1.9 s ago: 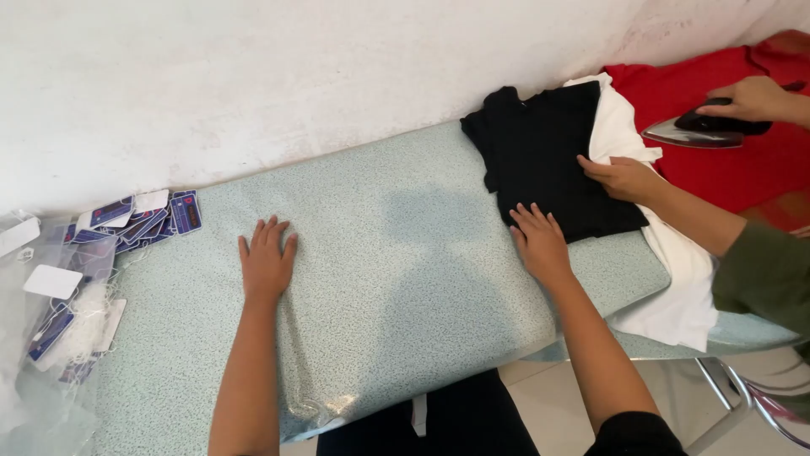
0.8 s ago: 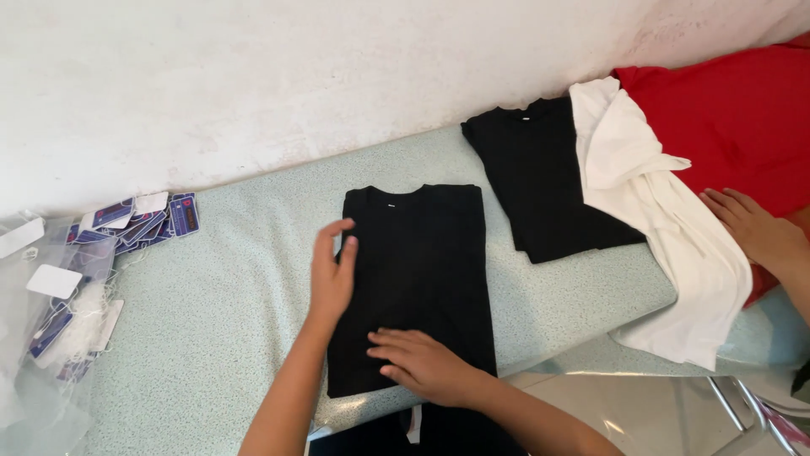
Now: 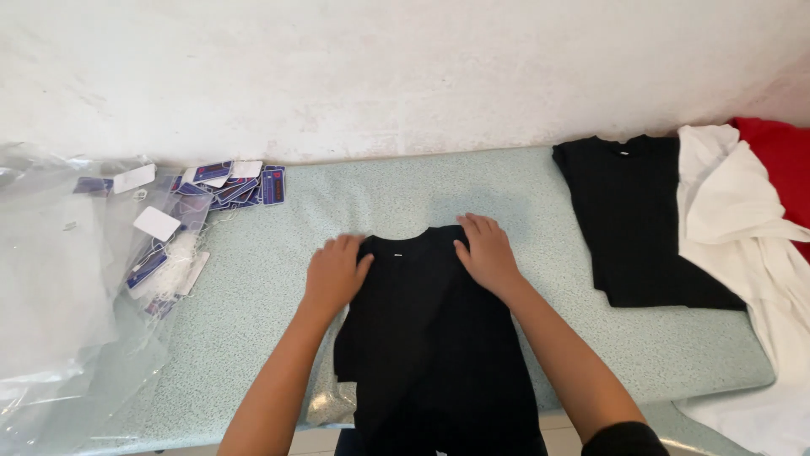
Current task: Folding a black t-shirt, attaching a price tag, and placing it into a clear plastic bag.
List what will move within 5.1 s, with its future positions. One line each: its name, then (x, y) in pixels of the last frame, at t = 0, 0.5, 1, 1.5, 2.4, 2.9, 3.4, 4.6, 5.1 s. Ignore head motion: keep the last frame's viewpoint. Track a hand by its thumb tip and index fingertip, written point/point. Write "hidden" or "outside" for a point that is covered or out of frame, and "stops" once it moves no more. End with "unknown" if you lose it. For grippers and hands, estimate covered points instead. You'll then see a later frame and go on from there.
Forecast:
black t-shirt: (433, 342) (435, 316) (432, 331) (430, 334) (435, 333) (449, 226) (413, 41) (445, 129) (419, 181)
left hand: (373, 259)/(363, 239) (352, 221)/(352, 226) (389, 237)/(382, 223) (411, 267)/(411, 261) (367, 254)/(365, 245) (233, 155)/(236, 146) outside (142, 92)/(126, 77) unknown
right hand: (455, 240)/(456, 222) (480, 210)/(468, 202) (427, 259)/(418, 244) (430, 264)/(425, 254) (436, 276)/(439, 255) (619, 114)/(612, 94) unknown

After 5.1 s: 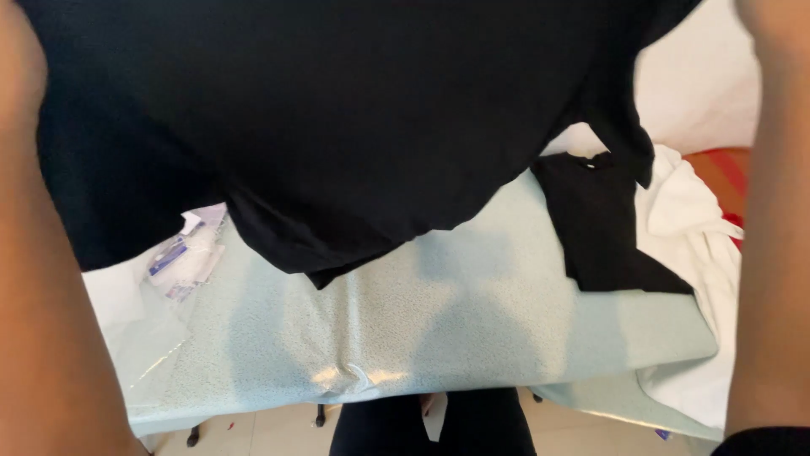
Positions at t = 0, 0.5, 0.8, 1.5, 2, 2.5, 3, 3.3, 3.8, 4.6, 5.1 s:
black t-shirt: (424, 168) (402, 210) (471, 305) (554, 293) (395, 252) (386, 283) (398, 286) (382, 282) (384, 284) (412, 290) (412, 294)

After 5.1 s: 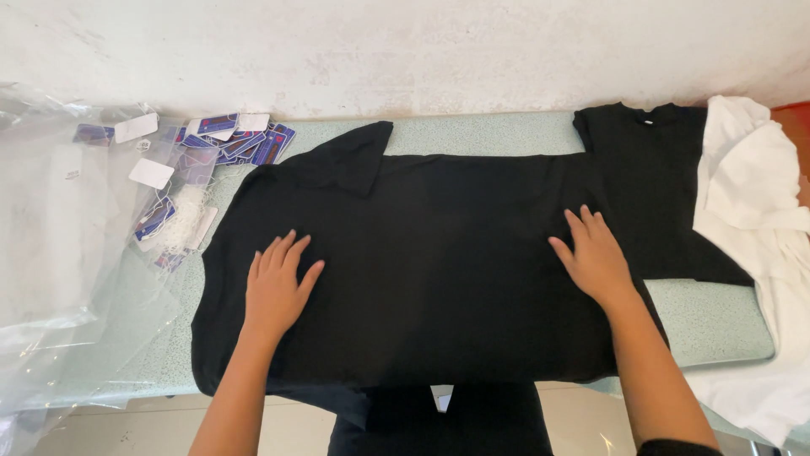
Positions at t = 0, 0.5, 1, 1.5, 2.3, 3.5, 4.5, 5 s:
black t-shirt: (424, 272) (427, 261) (421, 244) (414, 235) (416, 245) (416, 252) (404, 258) (409, 230)
left hand: (319, 265)/(302, 243) (310, 192)/(291, 174) (313, 168)/(294, 150) (291, 282)/(257, 255) (263, 300)/(238, 271) (231, 401)/(241, 393) (147, 411)/(169, 413) (208, 288)/(225, 296)
right hand: (555, 239)/(568, 218) (517, 174)/(527, 154) (515, 153)/(526, 133) (553, 253)/(565, 225) (572, 312)/(597, 287) (650, 326)/(662, 311) (687, 358)/(669, 353) (628, 292)/(611, 275)

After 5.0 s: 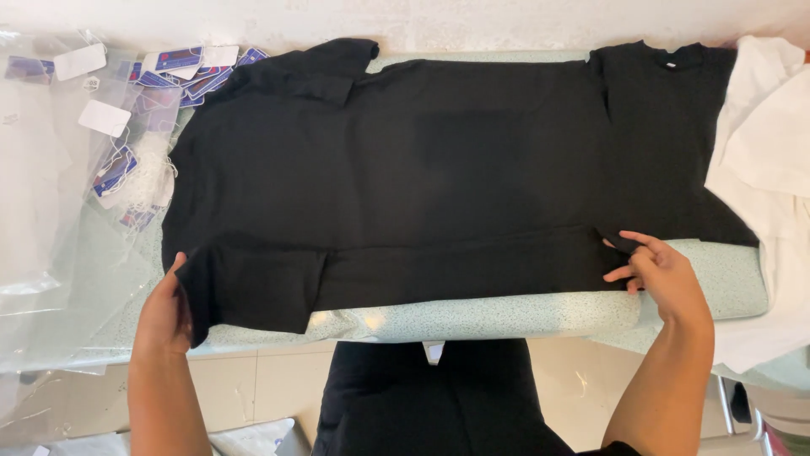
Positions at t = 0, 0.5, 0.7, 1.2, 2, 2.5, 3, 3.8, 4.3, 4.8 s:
black t-shirt: (405, 187) (407, 179) (405, 179) (399, 183) (406, 187) (411, 188) (404, 195) (431, 196) (423, 192) (408, 195)
left hand: (183, 253)/(204, 259) (185, 219)/(204, 223) (162, 246)/(169, 231) (184, 304)/(169, 303) (440, 284)/(427, 243) (441, 284)/(428, 240) (434, 288)/(426, 246) (204, 227)/(193, 227) (201, 203)/(198, 212) (288, 248)/(268, 216)
right hand: (637, 256)/(619, 238) (640, 224)/(645, 219) (645, 235)/(653, 219) (557, 252)/(576, 221) (455, 281)/(464, 242) (595, 244)/(611, 214) (601, 246)/(616, 218) (325, 243)/(320, 244) (332, 223)/(321, 221) (304, 279)/(294, 262)

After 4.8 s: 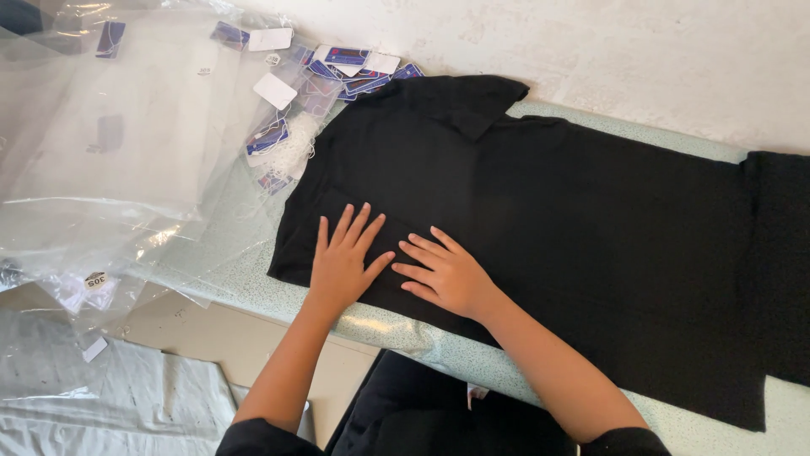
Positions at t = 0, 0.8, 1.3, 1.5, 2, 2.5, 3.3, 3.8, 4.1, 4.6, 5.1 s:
black t-shirt: (521, 241) (522, 240) (526, 241) (522, 245) (522, 258) (511, 280) (493, 272) (494, 270) (521, 274) (510, 301) (518, 303)
left hand: (392, 253)/(384, 217) (396, 282)/(381, 246) (387, 273)/(361, 224) (391, 239)/(360, 194) (390, 256)/(366, 216) (377, 281)/(352, 240) (390, 70)/(393, 63) (383, 54)/(388, 48) (350, 69)/(359, 64) (311, 226)/(319, 218) (316, 227)/(309, 197)
right hand: (401, 287)/(395, 268) (409, 278)/(438, 283) (594, 323)/(629, 283) (673, 318)/(712, 287) (629, 335)/(649, 302) (639, 363)/(653, 328) (706, 193)/(703, 183) (717, 198)/(718, 192) (773, 217)/(766, 208) (725, 325)/(723, 314) (753, 323)/(749, 309)

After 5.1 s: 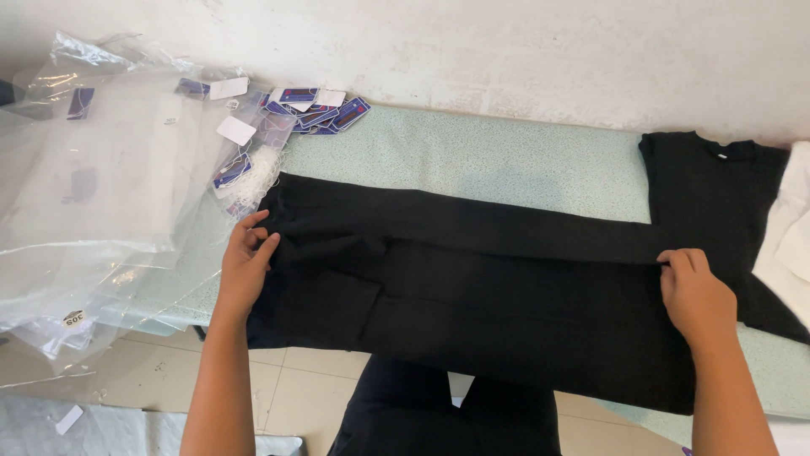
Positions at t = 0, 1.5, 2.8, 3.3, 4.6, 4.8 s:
left hand: (275, 237)/(267, 213) (263, 257)/(272, 245) (275, 219)/(274, 221) (282, 208)/(280, 211) (343, 246)/(313, 205) (344, 247)/(314, 204)
right hand: (669, 272)/(664, 261) (461, 271)/(457, 261) (377, 230)/(389, 242) (379, 230)/(375, 222) (367, 241)/(387, 247) (372, 236)/(395, 247)

